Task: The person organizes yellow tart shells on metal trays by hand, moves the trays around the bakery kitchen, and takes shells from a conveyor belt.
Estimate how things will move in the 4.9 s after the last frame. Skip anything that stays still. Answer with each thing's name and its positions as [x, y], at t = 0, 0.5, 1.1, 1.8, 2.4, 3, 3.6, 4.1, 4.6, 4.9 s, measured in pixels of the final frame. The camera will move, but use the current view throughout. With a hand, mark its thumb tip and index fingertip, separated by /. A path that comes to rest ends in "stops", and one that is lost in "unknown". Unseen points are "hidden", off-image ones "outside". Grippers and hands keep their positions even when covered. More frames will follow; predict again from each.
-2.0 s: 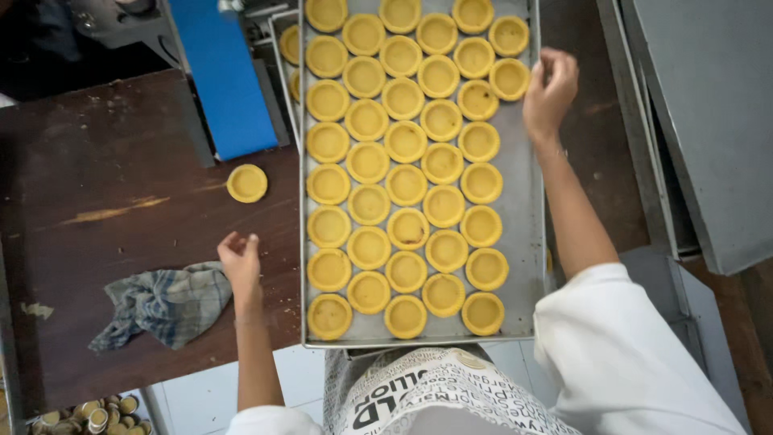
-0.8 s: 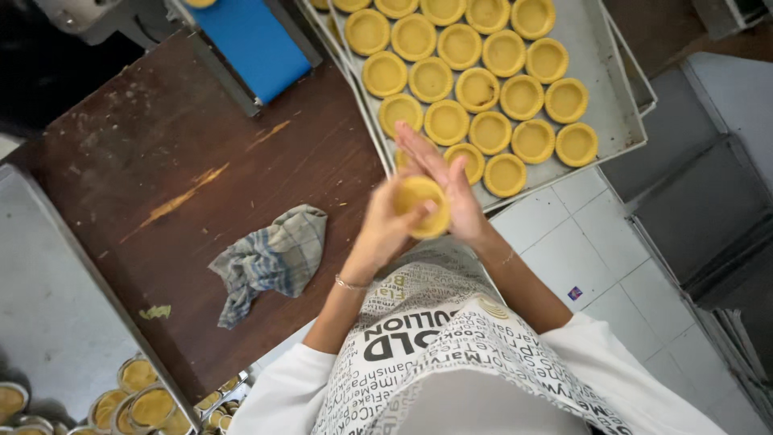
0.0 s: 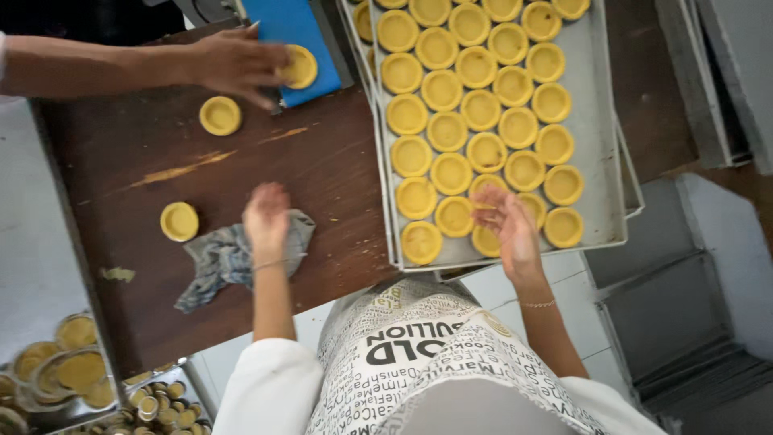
yellow tart shell: [220, 116] [220, 116] [228, 121] [436, 215] [575, 41] stops
yellow tart shell: hidden [200, 42] [200, 42] [200, 42] [200, 42] [317, 120] [279, 246] [342, 273] [499, 233] [584, 112]
yellow tart shell: hidden hidden hidden outside outside [300, 111] [327, 208] stops
left hand: [264, 190]/[261, 187] [309, 109]/[304, 115] [228, 123]/[200, 117] [394, 205]/[386, 185] [378, 193]/[372, 186] [309, 133]/[289, 142] [334, 249]/[333, 225] [385, 270]/[382, 236] [488, 238]/[491, 212] [442, 167]/[429, 149]
right hand: [509, 195]/[486, 188] [460, 261]/[450, 247] [450, 206]/[442, 196] [435, 210]/[443, 201] [610, 27]/[627, 2] [603, 83]/[601, 67] [285, 278]/[283, 249] [384, 209]/[348, 193] [462, 207]/[458, 178] [579, 99]/[572, 96]

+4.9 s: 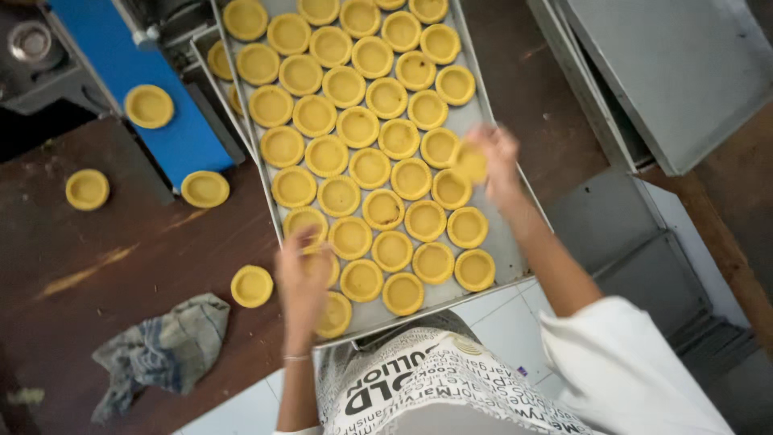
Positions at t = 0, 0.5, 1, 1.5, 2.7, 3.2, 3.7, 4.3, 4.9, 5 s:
yellow tart shell: [471, 162] [464, 124] stops
yellow tart shell: [251, 286] [251, 286] [263, 297] [262, 405] [479, 166] stops
yellow tart shell: [205, 188] [205, 188] [205, 188] [205, 188] [205, 188] [205, 188] [238, 259] [297, 404] [463, 323] [465, 295]
yellow tart shell: [149, 106] [149, 106] [149, 106] [149, 106] [149, 106] [149, 106] [185, 274] [245, 295] stops
left hand: [330, 247]/[317, 229] [242, 287]/[211, 297] [262, 294]/[250, 284] [277, 406]/[277, 360] [271, 293]/[266, 281] [208, 236]/[204, 240] [240, 257]/[230, 255] [329, 386]/[332, 350] [475, 322]/[469, 293] [473, 305]/[463, 268]
right hand: [472, 144]/[467, 139] [467, 133]/[470, 114] [359, 282]/[363, 268] [245, 355]/[250, 308] [500, 131]/[491, 130] [551, 221]/[550, 212] [485, 325]/[485, 319] [294, 371]/[316, 301] [454, 290]/[452, 250] [473, 268]/[465, 239]

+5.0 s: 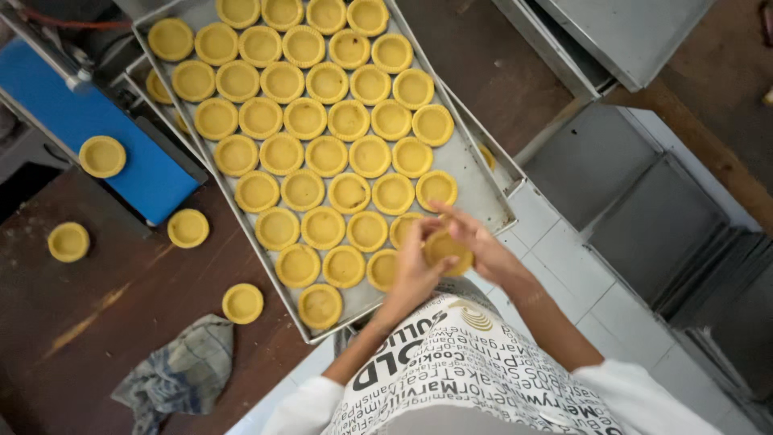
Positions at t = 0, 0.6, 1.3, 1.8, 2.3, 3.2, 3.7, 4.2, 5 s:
yellow tart shell: [448, 251] [453, 159] stops
yellow tart shell: [243, 303] [241, 304] [256, 313] [276, 346] [416, 312] [475, 191] stops
metal baking tray: [634, 30] [634, 30] [634, 30] [634, 30] [634, 30] [634, 30] [634, 30] outside [593, 16]
left hand: [457, 259]/[439, 225] [253, 299]/[223, 303] [253, 305]/[255, 295] [303, 348]/[296, 323] [424, 335]/[422, 305] [405, 198]/[405, 176] [247, 290]/[243, 277] [304, 239]/[306, 230] [510, 133]/[502, 109]
right hand: [445, 222]/[435, 197] [478, 136]/[480, 119] [334, 270]/[333, 256] [263, 371]/[285, 298] [392, 317]/[393, 273] [479, 172]/[480, 160] [458, 212]/[467, 194] [570, 94]/[581, 72] [592, 118]/[576, 123]

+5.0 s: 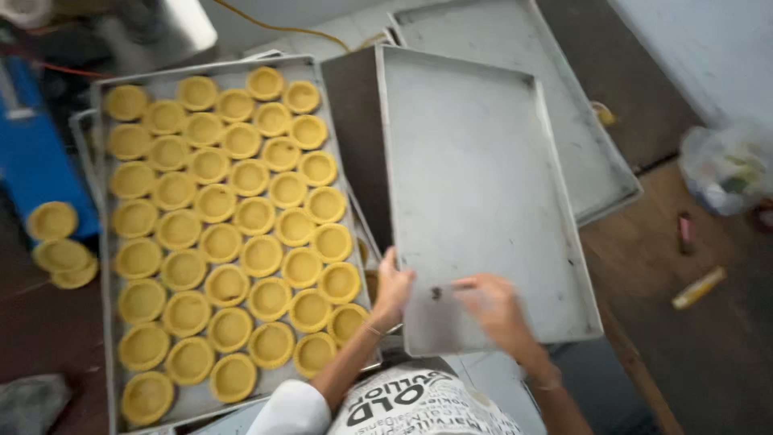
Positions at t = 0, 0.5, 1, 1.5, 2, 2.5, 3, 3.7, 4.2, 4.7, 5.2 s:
yellow tart shell: [75, 272] [75, 272] [75, 272] [75, 272] [97, 267] [92, 368] outside [180, 392] stops
yellow tart shell: [62, 255] [62, 255] [62, 255] [62, 255] [62, 255] [62, 255] [62, 255] [62, 255] [62, 255] [95, 290] [55, 400]
metal baking tray: [481, 199] [389, 183] [228, 238] [221, 232] [229, 273] stops
left hand: [411, 268]/[411, 244] [286, 321]/[277, 282] [171, 328]/[164, 349] [161, 340]/[163, 358] [98, 268]/[70, 279] [87, 368]/[111, 346] outside/[74, 421] [56, 369]/[62, 348] [63, 374]/[67, 357] [93, 287]/[71, 287] [86, 411]/[99, 367]
right hand: [461, 289]/[453, 286] [532, 273]/[541, 270] [395, 251]/[404, 262] [395, 248]/[406, 254] [322, 316]/[324, 307] outside outside/[30, 382] [195, 363]/[195, 355] [249, 351]/[247, 355] outside [4, 401]/[66, 334]

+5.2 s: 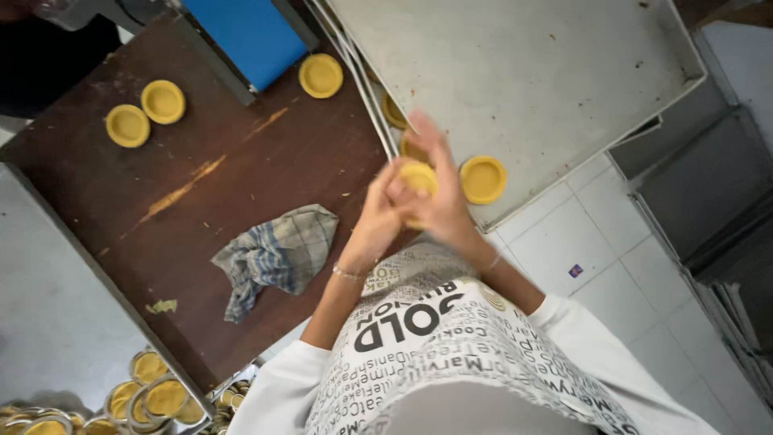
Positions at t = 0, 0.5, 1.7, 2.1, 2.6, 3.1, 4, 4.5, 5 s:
yellow tart shell: [415, 185] [458, 180] [452, 143] stops
yellow tart shell: [320, 76] [320, 76] [374, 274] [339, 245] [406, 183] [428, 86] [426, 101] stops
yellow tart shell: hidden hidden [3, 125] [3, 125] [3, 125] [3, 125] [302, 180] [300, 287] [358, 213]
left hand: [432, 196]/[420, 161] [448, 169]/[430, 135] [388, 262]/[379, 232] [362, 247]/[348, 219] [414, 179]/[401, 154] [335, 110]/[310, 99] [325, 182]/[320, 166] [379, 223]/[360, 190] [400, 215]/[381, 177]
right hand: [389, 184]/[418, 114] [446, 175]/[427, 127] [319, 239]/[325, 166] [331, 273]/[324, 223] [425, 117]/[375, 123] [447, 40]/[419, 50] [378, 186]/[388, 140] [405, 204]/[344, 163] [371, 152]/[338, 161]

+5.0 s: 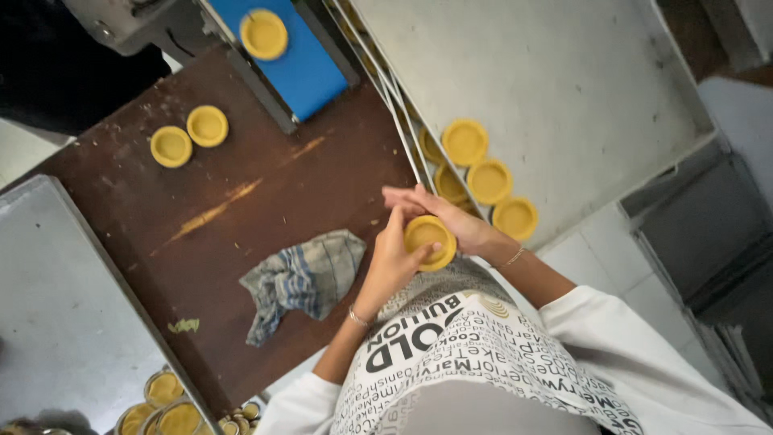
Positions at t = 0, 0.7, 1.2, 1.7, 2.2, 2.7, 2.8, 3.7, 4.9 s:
yellow tart shell: [429, 243] [438, 67] [438, 92] stops
yellow tart shell: [263, 34] [263, 34] [365, 156] [417, 349] [452, 235] [444, 166] [440, 146] [415, 51] [415, 51]
yellow tart shell: hidden hidden hidden hidden hidden outside outside [351, 131] [391, 234]
left hand: [441, 245]/[424, 208] [338, 132]/[328, 137] [375, 157]/[366, 136] [429, 281]/[439, 244] [453, 230]/[446, 199] [439, 177]/[421, 155] [404, 151]/[384, 133] [348, 133]/[350, 134] [421, 224]/[398, 194]
right hand: [421, 185]/[384, 191] [421, 136]/[420, 97] [384, 249]/[363, 231] [452, 215]/[386, 187] [434, 180]/[398, 159] [404, 179]/[387, 154] [401, 142]/[391, 130] [385, 199]/[366, 171] [396, 212]/[361, 190]

